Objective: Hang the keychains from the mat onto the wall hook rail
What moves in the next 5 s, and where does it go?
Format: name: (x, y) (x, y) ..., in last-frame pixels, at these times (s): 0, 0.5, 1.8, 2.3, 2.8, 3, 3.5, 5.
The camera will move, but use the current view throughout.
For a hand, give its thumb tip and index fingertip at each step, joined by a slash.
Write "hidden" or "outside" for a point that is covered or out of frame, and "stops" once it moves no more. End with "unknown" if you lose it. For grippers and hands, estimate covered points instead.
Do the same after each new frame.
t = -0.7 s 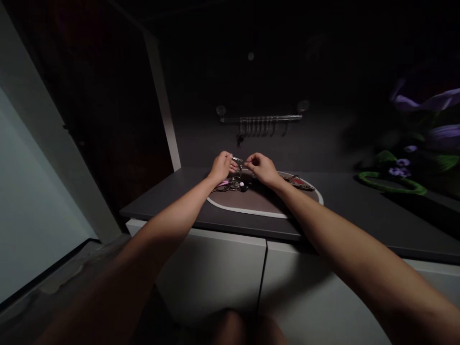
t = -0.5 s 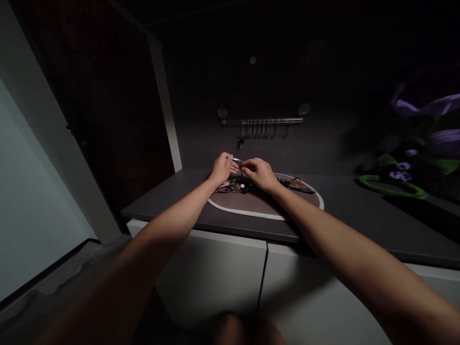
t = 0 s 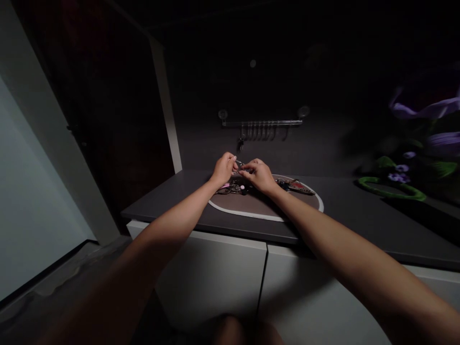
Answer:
small bunch of silver keys: (241, 170) (248, 170) (245, 170) (251, 150) (245, 140) (246, 140) hidden (247, 144)
left hand: (236, 157)/(235, 162) (229, 156)/(231, 159) (243, 163)/(244, 166) (237, 161)/(239, 166) (237, 163)/(239, 168) (237, 163)/(239, 168) (236, 163)/(238, 167) (243, 173)/(245, 173)
right hand: (241, 172)/(240, 169) (246, 163)/(245, 163) (246, 164)/(248, 165) (251, 141)/(255, 145) (248, 131)/(249, 134) (249, 131)/(249, 134) unknown

